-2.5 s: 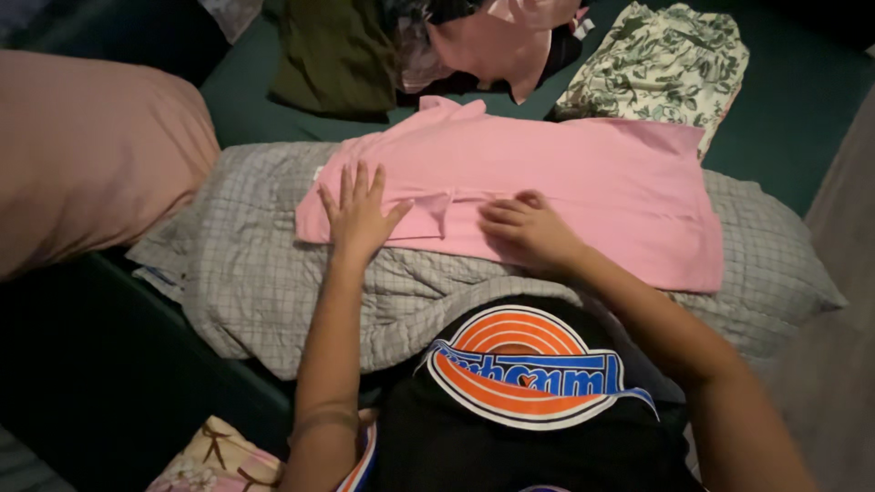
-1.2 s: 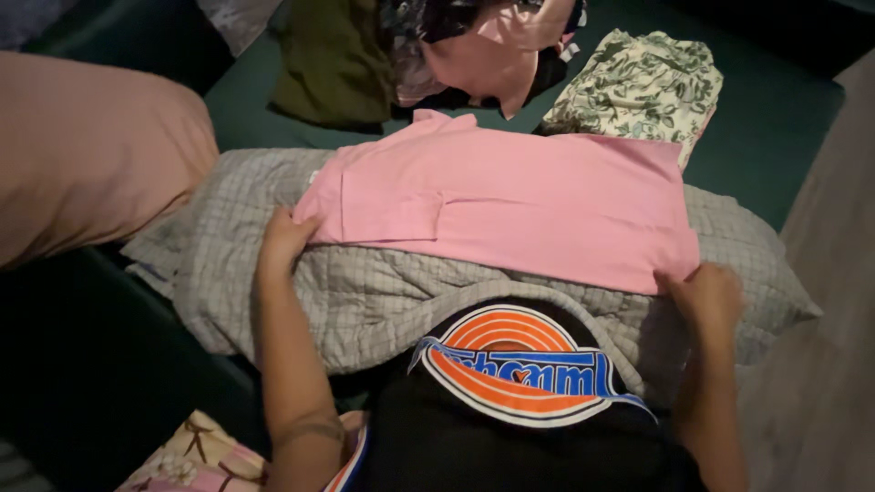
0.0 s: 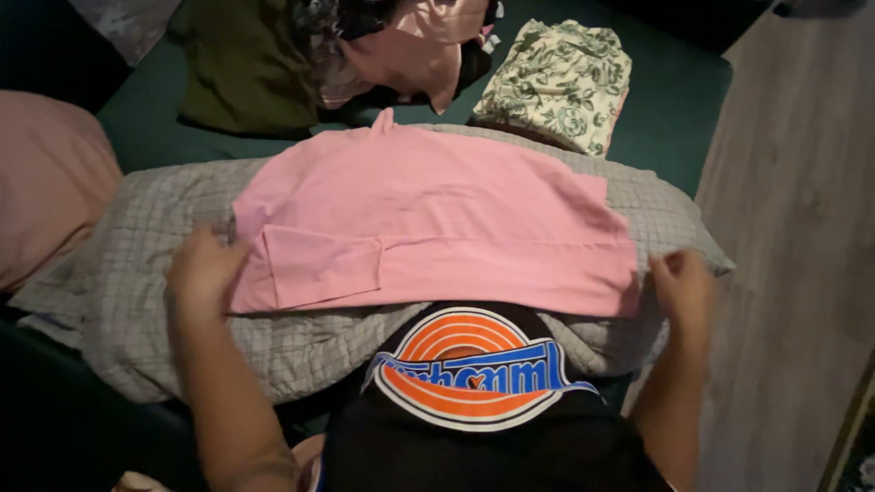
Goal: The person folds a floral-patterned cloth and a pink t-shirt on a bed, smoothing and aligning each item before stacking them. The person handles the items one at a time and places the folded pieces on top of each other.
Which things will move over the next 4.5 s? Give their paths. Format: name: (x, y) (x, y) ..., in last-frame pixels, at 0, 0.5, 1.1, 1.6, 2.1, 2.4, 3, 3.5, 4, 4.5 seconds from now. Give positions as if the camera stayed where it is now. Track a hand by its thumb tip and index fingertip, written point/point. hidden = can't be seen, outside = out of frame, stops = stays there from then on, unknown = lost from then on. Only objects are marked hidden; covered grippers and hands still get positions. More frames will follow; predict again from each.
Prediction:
pink t-shirt: (435, 223) (438, 226) (442, 220) (432, 217) (432, 217) (429, 215) (453, 220) stops
left hand: (250, 249)/(226, 236) (327, 156)/(306, 155) (301, 138)/(286, 140) (271, 129)/(260, 127) (256, 139)/(245, 140) (258, 150)/(239, 153) (453, 194)/(441, 159) (465, 180)/(456, 149) (329, 165)/(308, 143) (366, 166)/(344, 143)
right hand: (653, 261)/(667, 267) (607, 176)/(615, 170) (605, 167)/(621, 163) (607, 161)/(622, 162) (613, 160)/(628, 159) (609, 159)/(628, 157) (479, 197)/(487, 164) (523, 178)/(526, 160) (575, 197)/(584, 176) (438, 207)/(434, 173)

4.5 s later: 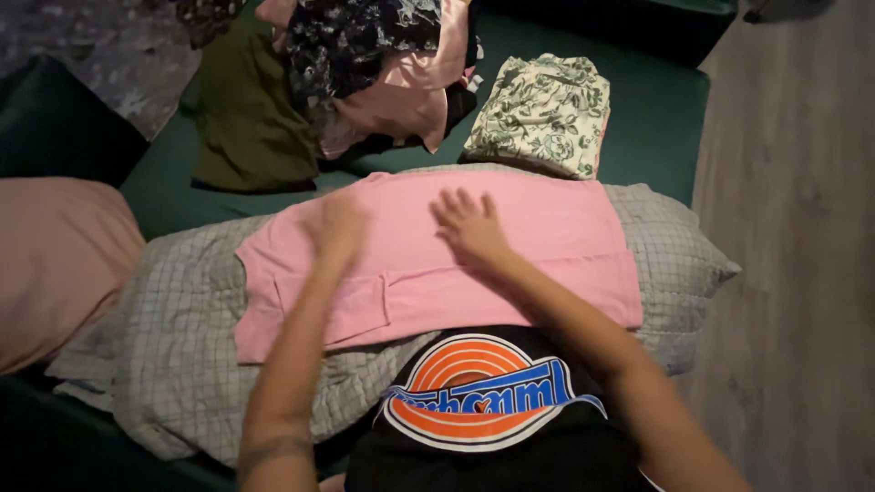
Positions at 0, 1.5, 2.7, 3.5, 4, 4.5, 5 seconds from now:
pink t-shirt: (437, 256) (420, 226) (423, 260) (427, 251) (439, 245) (447, 252) (423, 285)
left hand: (366, 201)/(344, 181) (288, 170)/(288, 139) (308, 198)/(309, 183) (306, 192)/(306, 170) (310, 212)/(311, 195) (303, 202)/(280, 151) (252, 292)/(245, 263)
right hand: (439, 232)/(432, 201) (381, 140)/(382, 131) (397, 224)/(392, 211) (399, 191)/(392, 159) (566, 162)/(567, 156) (614, 165)/(612, 155) (671, 235)/(660, 225)

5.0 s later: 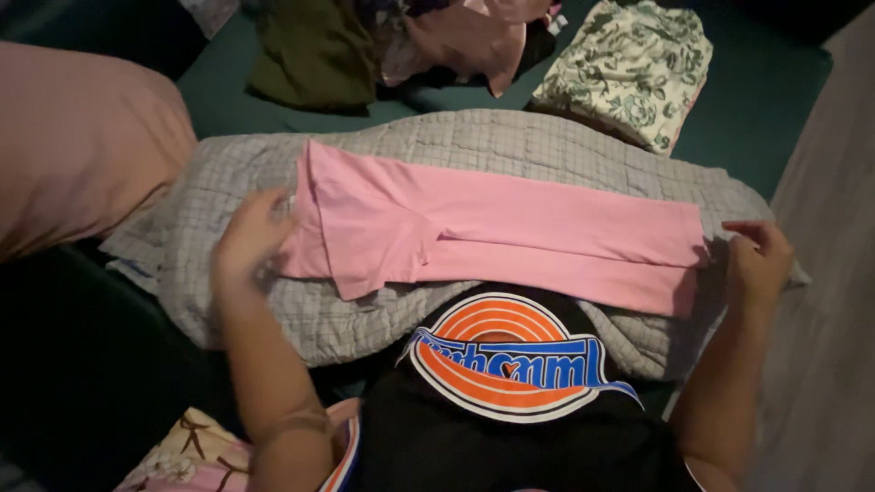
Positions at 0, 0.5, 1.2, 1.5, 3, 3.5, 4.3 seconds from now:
pink t-shirt: (495, 230) (514, 234) (490, 194) (499, 192) stops
left hand: (298, 216)/(296, 186) (314, 126)/(308, 131) (337, 141)/(318, 132) (490, 180)/(483, 151) (506, 259)/(509, 206) (522, 223)/(522, 182) (522, 223)/(521, 182)
right hand: (739, 238)/(729, 226) (692, 193)/(701, 191) (644, 145)/(660, 136) (504, 210)/(509, 172) (601, 260)/(616, 217) (595, 181)/(603, 163) (591, 199)/(612, 168)

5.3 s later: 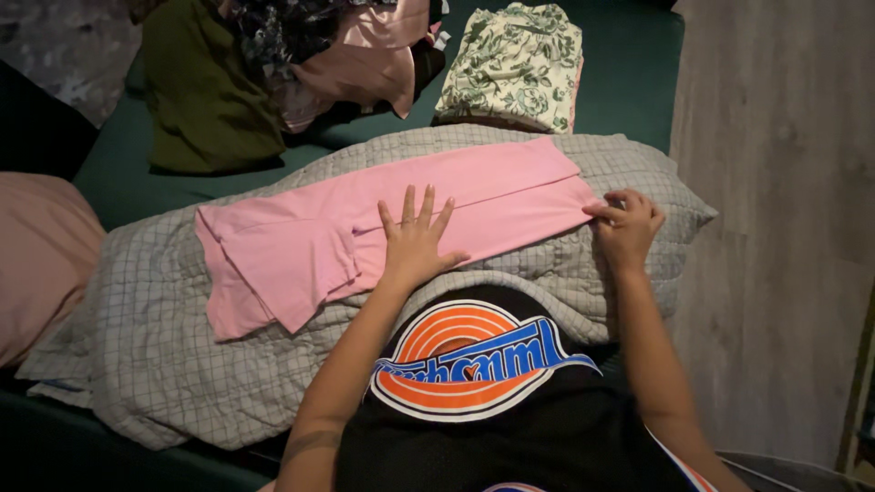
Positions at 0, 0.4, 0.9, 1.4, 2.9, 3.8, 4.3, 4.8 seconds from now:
left hand: (467, 259)/(451, 200) (467, 262)/(452, 203) (468, 263)/(454, 205) (464, 263)/(449, 211) (430, 212)/(402, 180) (231, 197)/(214, 204) (219, 212)/(217, 193) (206, 228)/(187, 222)
right hand: (599, 214)/(590, 212) (504, 200)/(505, 169) (521, 222)/(524, 181) (449, 224)/(444, 188) (421, 223)/(409, 193) (349, 234)/(331, 200) (350, 247)/(333, 204) (352, 247)/(335, 204)

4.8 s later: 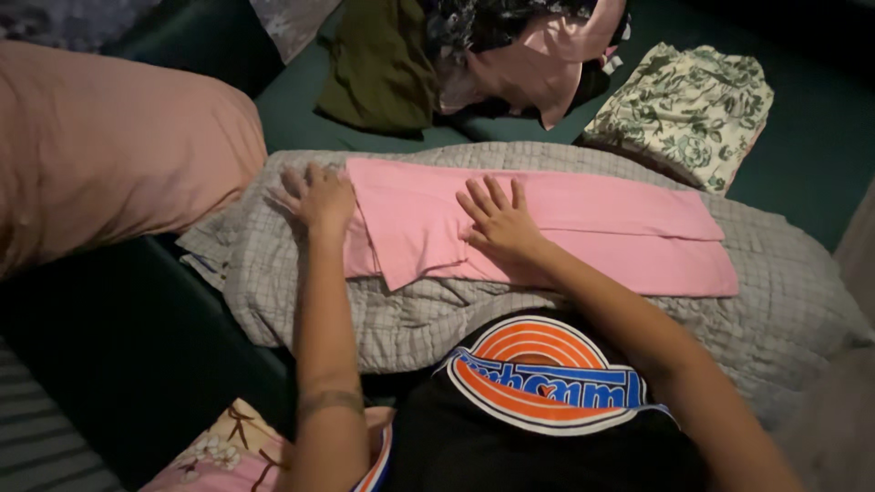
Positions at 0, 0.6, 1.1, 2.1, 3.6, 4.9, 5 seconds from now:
pink t-shirt: (536, 225) (536, 225) (536, 225) (537, 226) (513, 231) (507, 221) (501, 224)
left hand: (345, 177)/(330, 167) (356, 170)/(349, 157) (381, 300)/(404, 234) (364, 215)/(357, 196) (562, 234)/(555, 195) (647, 224)/(657, 170) (620, 220)/(631, 163)
right hand: (464, 237)/(462, 192) (463, 234)/(461, 192) (451, 273)/(443, 256) (452, 204)/(461, 158) (680, 228)/(694, 224) (701, 204)/(659, 195) (704, 210)/(661, 202)

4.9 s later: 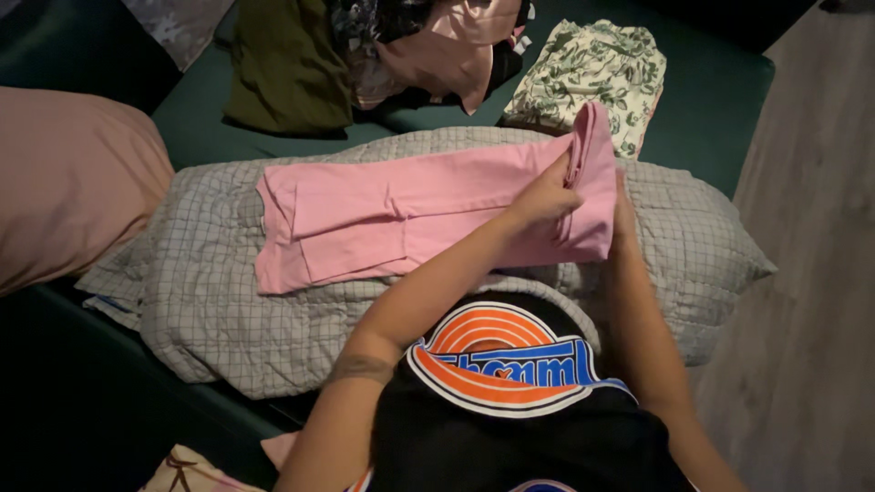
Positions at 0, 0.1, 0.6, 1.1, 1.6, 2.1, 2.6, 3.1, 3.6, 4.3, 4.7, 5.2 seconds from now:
pink t-shirt: (437, 212) (432, 216) (405, 216) (393, 220) (393, 220) (393, 220) (393, 220) (393, 220) (393, 220) (430, 214) (448, 213) (450, 212)
left hand: (571, 200)/(574, 149) (546, 200)/(550, 144) (442, 216)/(435, 165) (416, 235)/(424, 175) (419, 237)/(414, 181) (482, 206)/(453, 174) (472, 204)/(448, 171) (476, 191)/(466, 159) (462, 168)/(444, 141) (554, 248)/(561, 242) (481, 219)/(494, 199) (491, 250)/(493, 225)
right hand: (614, 176)/(578, 171) (618, 181)/(581, 178) (528, 209)/(536, 178) (481, 253)/(490, 199) (501, 252)/(520, 197) (489, 204)/(493, 172) (477, 190)/(480, 161) (491, 192)/(494, 165) (493, 219)/(501, 184) (554, 178)/(545, 157) (568, 191)/(575, 173) (511, 232)/(518, 196)

